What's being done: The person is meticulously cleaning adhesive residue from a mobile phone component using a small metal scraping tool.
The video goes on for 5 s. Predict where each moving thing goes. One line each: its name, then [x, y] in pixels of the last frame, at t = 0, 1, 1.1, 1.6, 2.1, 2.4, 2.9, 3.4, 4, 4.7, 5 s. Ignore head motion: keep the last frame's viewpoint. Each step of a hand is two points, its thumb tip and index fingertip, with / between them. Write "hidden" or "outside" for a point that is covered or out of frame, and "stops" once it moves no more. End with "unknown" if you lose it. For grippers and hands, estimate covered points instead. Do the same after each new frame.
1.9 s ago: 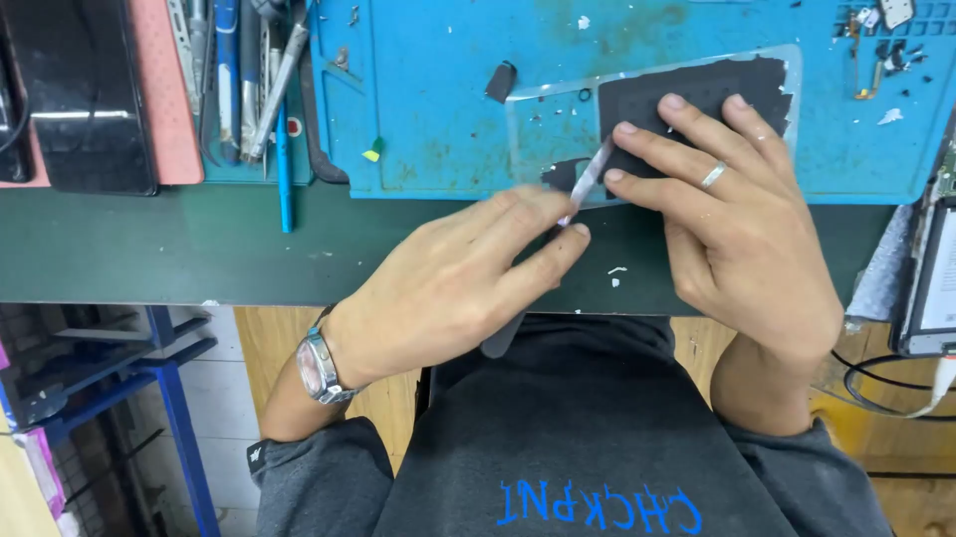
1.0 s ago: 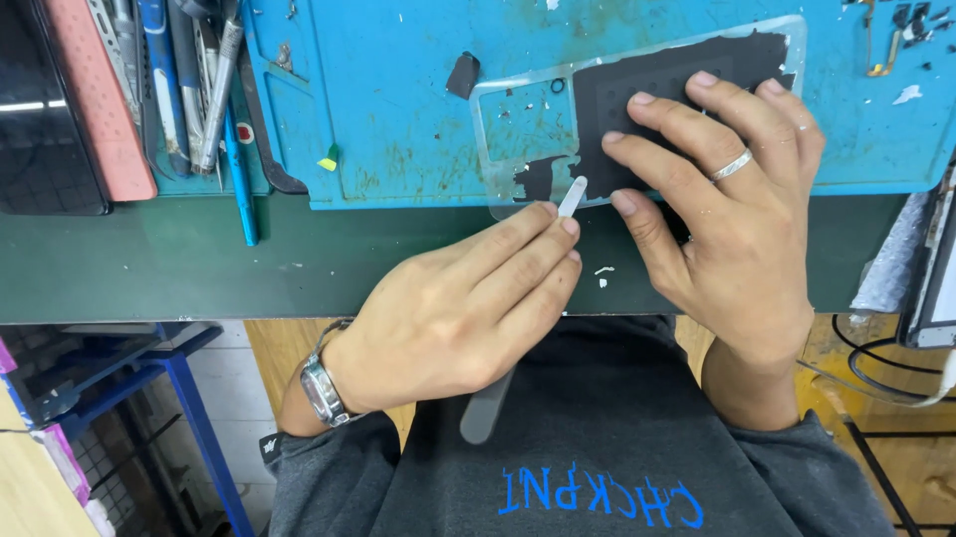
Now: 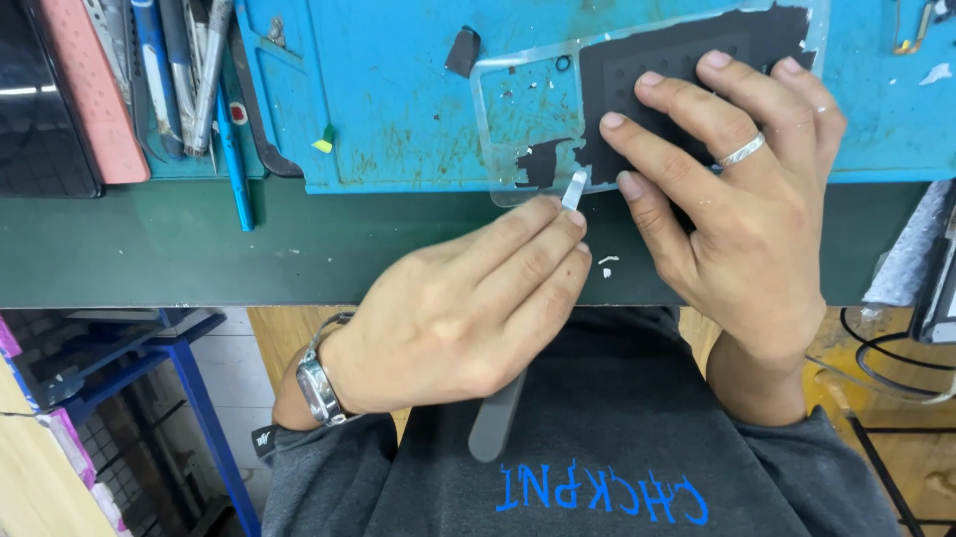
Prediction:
black-handled metal scraper: [533, 315] [537, 303] [536, 322] [536, 315] [540, 319] [538, 317] [537, 303] [528, 327] [539, 324] [447, 396] [474, 236]
left hand: [570, 283]/[578, 254] [572, 269]/[580, 243] [578, 285]/[581, 262] [576, 274]/[580, 255] [581, 274]/[580, 255] [576, 273]/[580, 255] [573, 257]/[577, 238] [571, 276]/[570, 260] [582, 276]/[576, 260] [518, 427]/[532, 378] [249, 516]/outside
right hand: [627, 169]/[607, 123] [622, 173]/[606, 130] [622, 173]/[606, 127] [622, 175]/[602, 133] [625, 173]/[604, 127] [623, 172]/[604, 131] [624, 174]/[607, 128] [621, 173]/[603, 127] [625, 170]/[606, 125] [584, 300]/[573, 294] [587, 287]/[569, 282]

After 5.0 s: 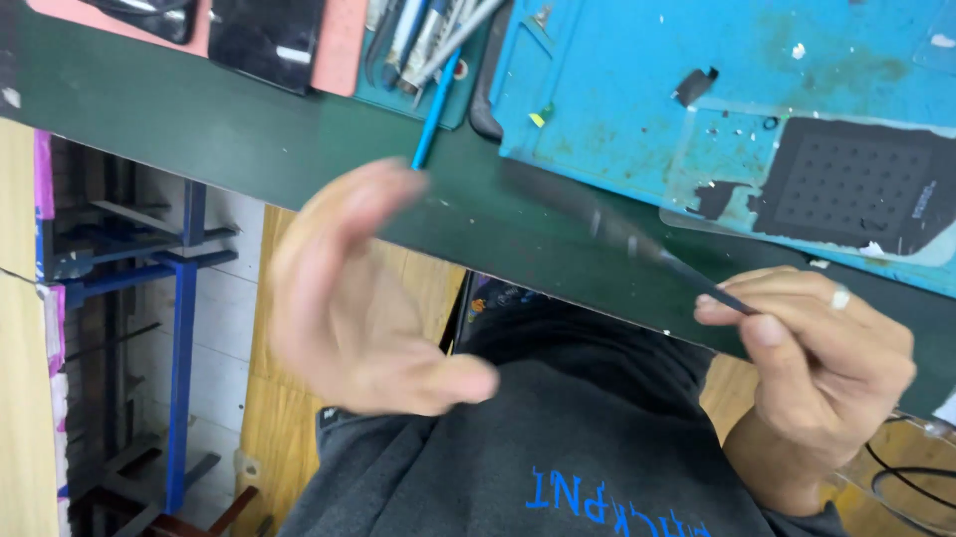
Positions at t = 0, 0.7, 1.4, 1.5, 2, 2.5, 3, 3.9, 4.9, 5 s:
black-handled metal scraper: [627, 239] [283, 119] hidden hidden hidden [353, 39] stops
clear phone back cover with black film: [829, 182] [829, 182] [830, 170] [836, 177] [831, 172] [840, 177] [844, 175] stops
pointed silver metal blade with holes: hidden hidden hidden hidden [465, 19] [569, 93] [589, 176] [590, 164] [601, 197] [601, 203]
left hand: [488, 388]/[333, 239] [338, 84]/[324, 43] [465, 12]/[415, 27] [471, 11]/[422, 10] outside/[426, 3] [598, 68]/[713, 52] [647, 200]/[712, 181] [668, 188]/[700, 169] [674, 213]/[716, 177] [677, 210]/[712, 181]
right hand: [753, 307]/[721, 302] [768, 245]/[776, 207] [729, 231]/[767, 172] [728, 234]/[765, 175] [725, 232]/[758, 174] [734, 229]/[762, 176] [734, 230]/[738, 186] [756, 224]/[721, 197] stops

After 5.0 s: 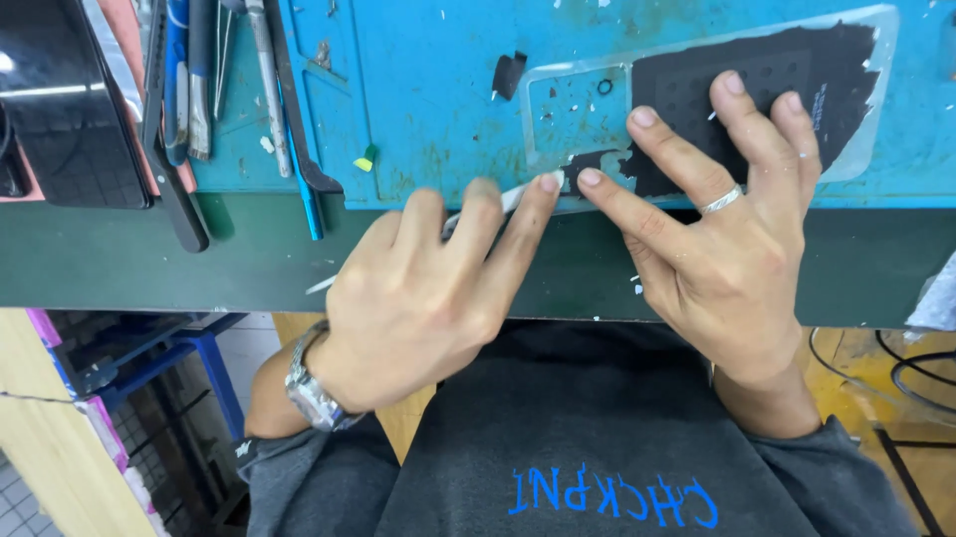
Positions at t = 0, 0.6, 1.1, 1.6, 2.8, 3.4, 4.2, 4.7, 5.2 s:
pointed silver metal blade with holes: [436, 233] [442, 236] [446, 243] [443, 224] [407, 165] [427, 171] [406, 178] [423, 189] [424, 193]
left hand: [522, 212]/[547, 171] [533, 205]/[555, 166] [528, 214]/[554, 177] [524, 205]/[553, 167] [508, 163]/[528, 160] [529, 170]/[557, 157] [506, 174]/[530, 162] [517, 182]/[545, 161] [515, 183]/[543, 161]
right hand: [623, 202]/[580, 174] [624, 200]/[583, 170] [620, 201]/[580, 173] [624, 199]/[582, 172] [615, 195]/[581, 172] [617, 193]/[590, 165] [618, 201]/[600, 157] stops

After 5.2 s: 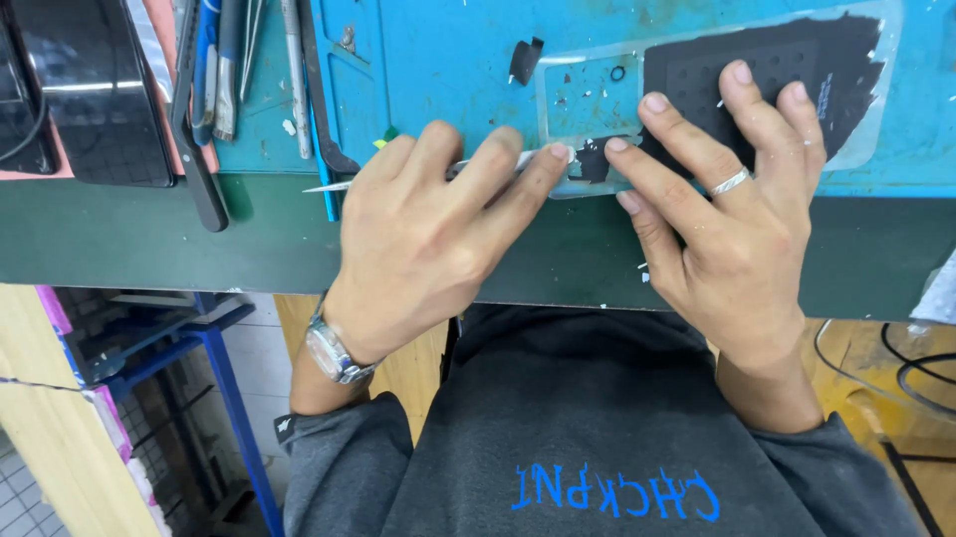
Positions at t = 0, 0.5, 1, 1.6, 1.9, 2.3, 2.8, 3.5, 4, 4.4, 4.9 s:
clear phone back cover with black film: [717, 100] [719, 100] [715, 104] [714, 100] [721, 103] [717, 103] [716, 103] [718, 99] [712, 105] [705, 122] [708, 114]
pointed silver metal blade with holes: [442, 170] [448, 170] [458, 191] [478, 215] [476, 235] [463, 201] [463, 158] [437, 155] [442, 148] [487, 139] [437, 176]
left hand: [530, 161]/[557, 141] [542, 171]/[561, 139] [527, 186]/[561, 145] [562, 183]/[578, 139] [552, 200]/[580, 150] [548, 174]/[570, 140] [566, 153]/[585, 139] [550, 143]/[557, 137] [541, 150]/[561, 135] [565, 159]/[582, 150] [483, 151]/[530, 152]
right hand: [628, 184]/[612, 143] [624, 189]/[613, 142] [626, 193]/[610, 148] [627, 187]/[609, 145] [630, 185]/[615, 145] [627, 186]/[614, 144] [630, 185]/[612, 143] [627, 184]/[631, 132] [626, 185]/[633, 125] [625, 189]/[644, 120] [628, 192]/[648, 124]

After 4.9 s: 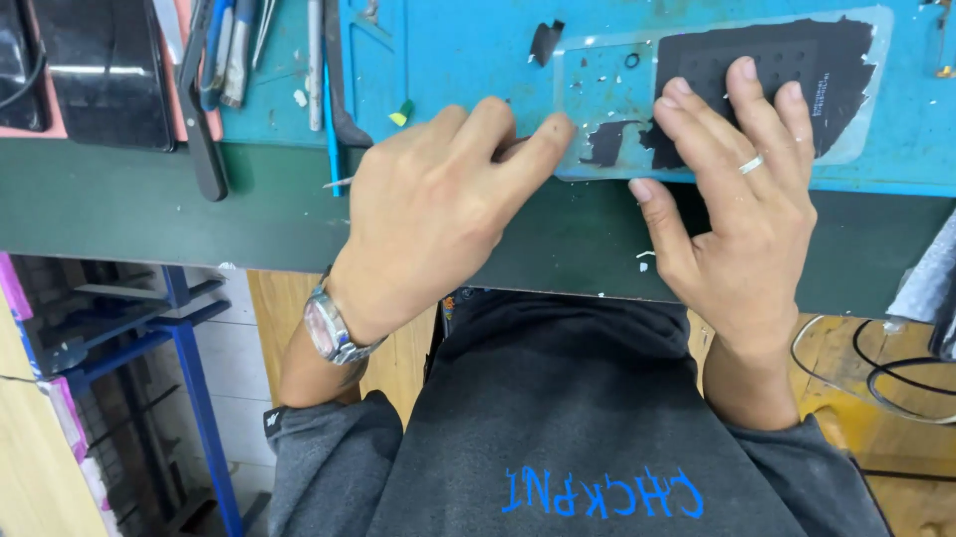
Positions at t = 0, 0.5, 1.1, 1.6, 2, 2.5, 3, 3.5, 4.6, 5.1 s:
black-handled metal scraper: [188, 87] [188, 87] [188, 87] [188, 87] [176, 107] [160, 133] [466, 238] [518, 223] [458, 168] [453, 177]
clear phone back cover with black film: [720, 97] [729, 84] [729, 85] [727, 88] [717, 97] [713, 96] [713, 96] [713, 96] [724, 58] [722, 57]
pointed silver metal blade with holes: [450, 155] [441, 157] [444, 164] [425, 124] [322, 61] [317, 81] stops
left hand: [502, 125]/[548, 126] [535, 121]/[565, 116] [549, 122]/[571, 117] [491, 70]/[528, 62] [288, 24]/outside [162, 166]/[107, 136] [411, 250]/[436, 246] [605, 243]/[642, 208] [563, 154]/[587, 142] [567, 161]/[580, 149]
right hand: [639, 173]/[660, 107] [641, 171]/[654, 107] [640, 168]/[652, 110] [640, 168]/[648, 114] [638, 175]/[659, 125] outside/[577, 482] [633, 235]/[636, 198] [654, 210]/[679, 164] [635, 177]/[614, 149] [631, 177]/[612, 152]

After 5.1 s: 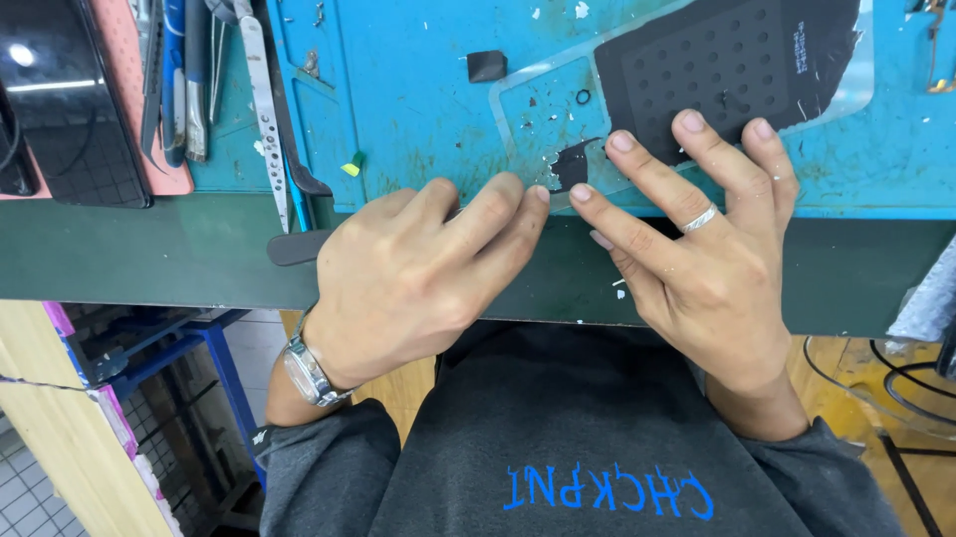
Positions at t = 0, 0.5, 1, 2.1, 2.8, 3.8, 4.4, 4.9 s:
black-handled metal scraper: [409, 222] [414, 217] [416, 223] [413, 229] [431, 221] [439, 234] [445, 242] [422, 267]
clear phone back cover with black film: [681, 90] [684, 93] [679, 95] [682, 92] [681, 98] [683, 102] [679, 91] [689, 113]
left hand: [517, 211]/[531, 196] [511, 207]/[536, 191] [507, 213]/[536, 186] [503, 226]/[531, 192] [523, 218]/[554, 178] [527, 216]/[558, 171] [516, 208]/[550, 156] [493, 238]/[523, 209]
right hand: [593, 215]/[572, 189] [596, 217]/[575, 188] [594, 218]/[570, 192] [596, 219]/[575, 190] [597, 226]/[575, 188] [597, 229]/[578, 191] [596, 221]/[575, 185] [600, 216]/[590, 168]

